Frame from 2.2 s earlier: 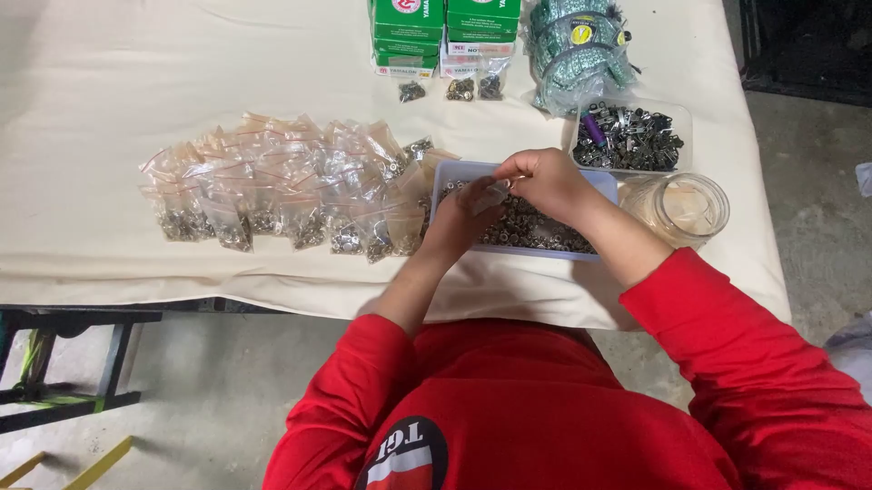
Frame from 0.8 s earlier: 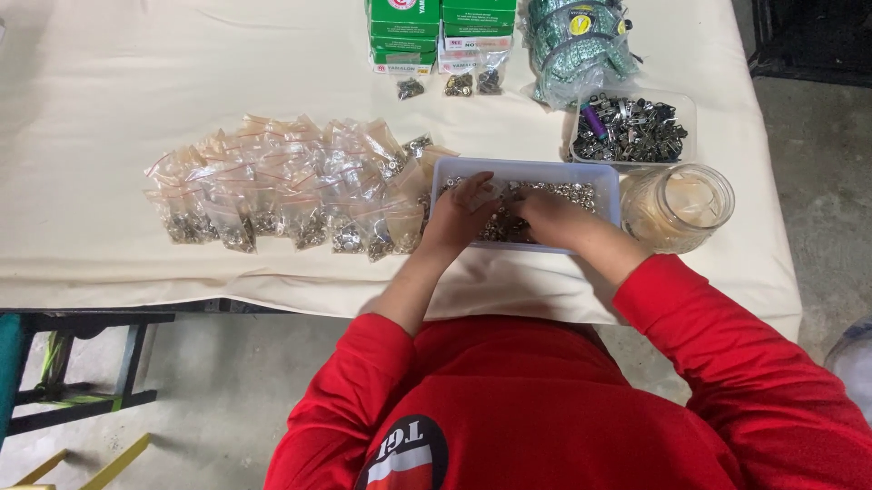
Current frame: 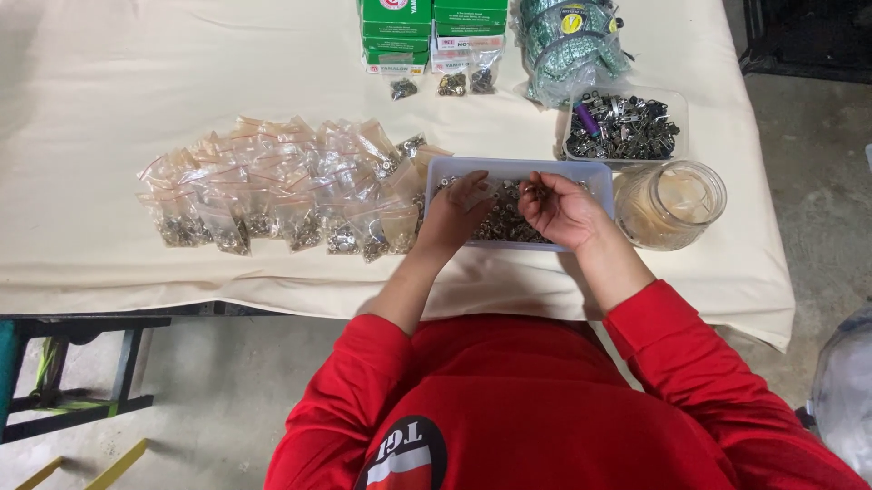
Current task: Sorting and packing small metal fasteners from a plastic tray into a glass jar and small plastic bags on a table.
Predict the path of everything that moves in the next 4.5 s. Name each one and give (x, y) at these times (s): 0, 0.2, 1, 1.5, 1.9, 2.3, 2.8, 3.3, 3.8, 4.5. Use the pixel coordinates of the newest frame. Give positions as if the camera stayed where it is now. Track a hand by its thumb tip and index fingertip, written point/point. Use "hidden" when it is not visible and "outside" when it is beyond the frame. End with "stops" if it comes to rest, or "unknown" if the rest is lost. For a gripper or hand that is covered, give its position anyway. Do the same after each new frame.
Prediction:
handful of small metal fasteners: (535, 195) (526, 200) (503, 174) (521, 174) (503, 176) (509, 176) (502, 173) (497, 181) (508, 178) hidden
right hand: (541, 179)/(529, 175) (527, 187)/(512, 181) (505, 185)/(490, 170) (514, 174)/(500, 160) (507, 180)/(491, 169) (513, 175)/(498, 165) (509, 172)/(492, 162) (511, 182)/(486, 172) (513, 179)/(486, 164) (498, 179)/(477, 167)

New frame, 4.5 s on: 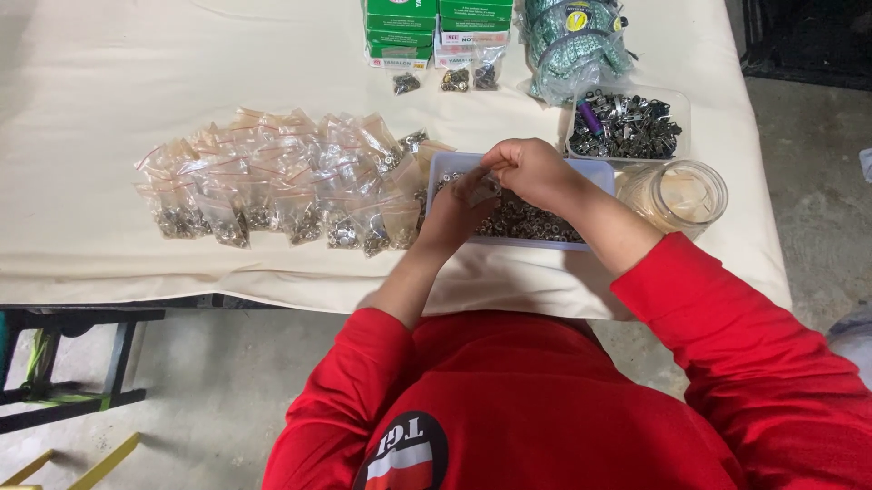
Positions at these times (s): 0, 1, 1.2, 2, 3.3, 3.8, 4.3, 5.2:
small clear zip bag: (481, 192) (481, 190) (482, 190) (482, 191) (481, 189) (483, 187) (481, 188) (507, 180)
left hand: (498, 205)/(493, 168) (496, 201)/(488, 167) (495, 204)/(491, 168) (498, 203)/(490, 168) (497, 203)/(488, 169) (501, 206)/(493, 167) (501, 204)/(493, 167) (519, 215)/(520, 193)
right hand: (503, 175)/(481, 163) (531, 214)/(524, 204) (534, 194)/(529, 184) (509, 177)/(505, 166) (507, 174)/(496, 164) (504, 177)/(494, 168) (502, 176)/(491, 168) (522, 164)/(512, 162)

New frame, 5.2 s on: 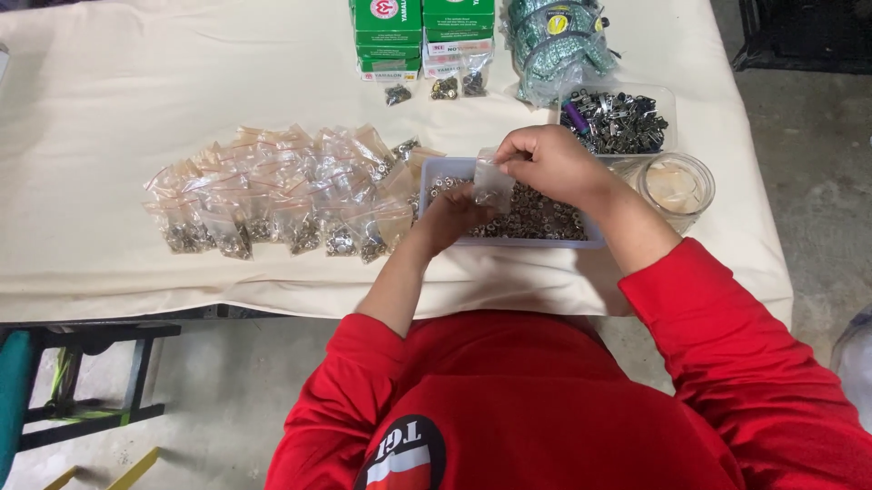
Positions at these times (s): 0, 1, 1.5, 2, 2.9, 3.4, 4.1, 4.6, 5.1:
small clear zip bag: (492, 181) (375, 123) hidden hidden hidden hidden hidden hidden hidden
small clear zip bag: hidden hidden hidden hidden (650, 158) (509, 241) (489, 268) (489, 294) (472, 263)
left hand: (507, 215)/(508, 194) (368, 125)/(379, 121) (400, 166)/(398, 139) (446, 254)/(456, 231) (501, 287)/(511, 262) (489, 235)/(503, 230) (511, 266)/(510, 256) (507, 319)/(520, 284) (492, 292)/(497, 266)
right hand: (505, 165)/(495, 163) (575, 244)/(566, 209) (694, 186)/(685, 172) (645, 219)/(631, 203) (671, 172)/(659, 156) (530, 251)/(513, 227) (514, 271)/(505, 261) (506, 308)/(510, 318) (546, 201)/(537, 209)

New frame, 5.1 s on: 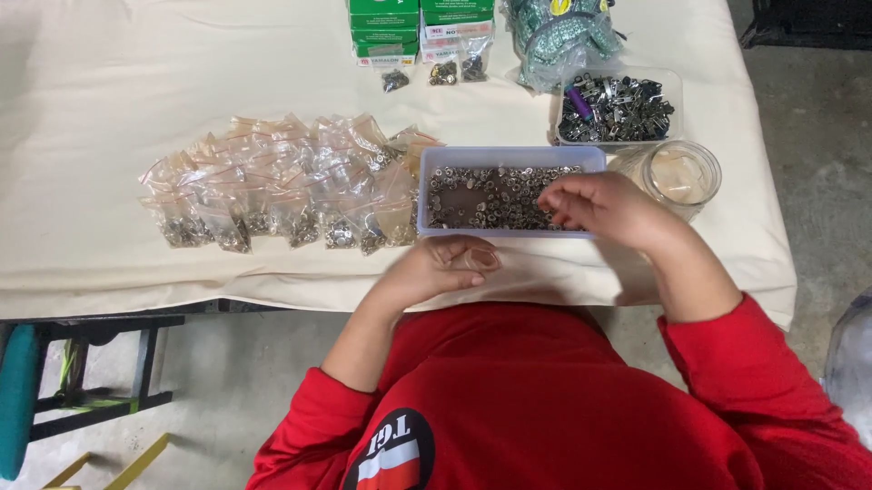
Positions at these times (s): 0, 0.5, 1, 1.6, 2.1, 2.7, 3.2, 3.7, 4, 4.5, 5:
small clear zip bag: (471, 259) (434, 241) (431, 237) (403, 218) (462, 166) (468, 175) (470, 177) (473, 179) stops
handful of small metal fasteners: hidden hidden hidden hidden hidden hidden (546, 186) (541, 180) (537, 175) (512, 171) (524, 171)
left hand: (493, 289)/(497, 262) (445, 265)/(450, 227) (440, 256)/(444, 222) (412, 233)/(412, 195) (484, 179)/(469, 148) (487, 187)/(473, 152) (489, 189)/(474, 155) (489, 191)/(478, 159) stops
right hand: (547, 195)/(538, 202) (518, 187)/(538, 209) (499, 181)/(507, 204) (462, 207)/(459, 213) (542, 178)/(542, 178) (522, 204)/(516, 195) (542, 177)/(541, 165) (545, 172)/(539, 161) (538, 168)/(530, 159) (499, 162)/(490, 156) (518, 167)/(503, 155)

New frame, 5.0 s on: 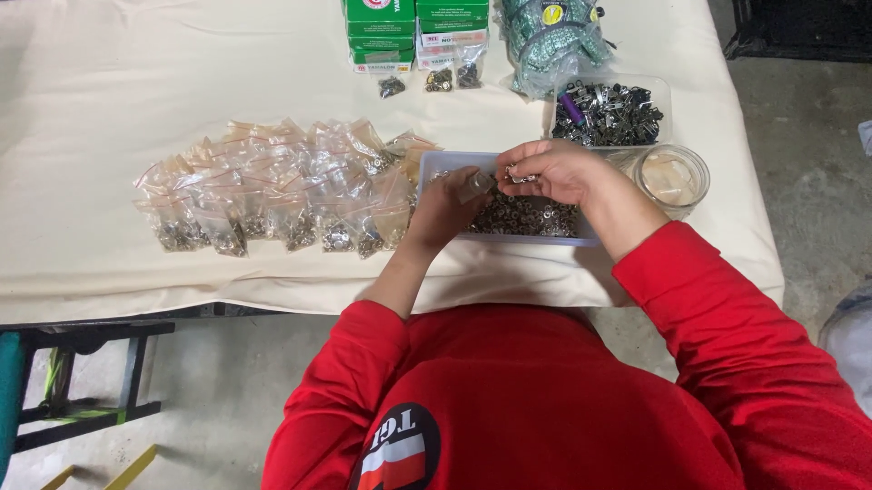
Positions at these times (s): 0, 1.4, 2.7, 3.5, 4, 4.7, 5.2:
handful of small metal fasteners: (519, 177) (504, 172) (507, 171) (506, 167) (496, 164) (498, 165) (517, 170)

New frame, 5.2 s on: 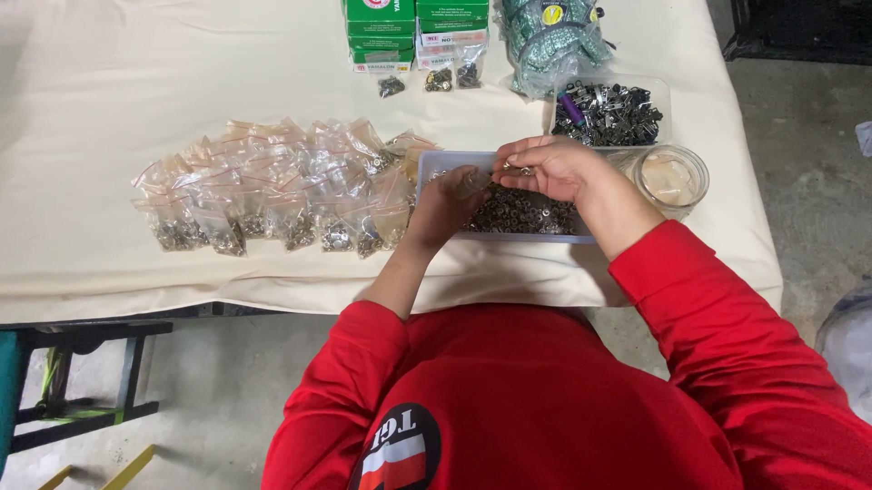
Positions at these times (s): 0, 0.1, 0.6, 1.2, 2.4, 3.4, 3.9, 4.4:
right hand: (510, 165)/(498, 155) (512, 163)/(502, 153) (505, 168)/(490, 156) (489, 174)/(473, 165) (511, 199)/(504, 190) (502, 178)/(490, 165) (517, 169)/(501, 156) (493, 172)/(480, 165)

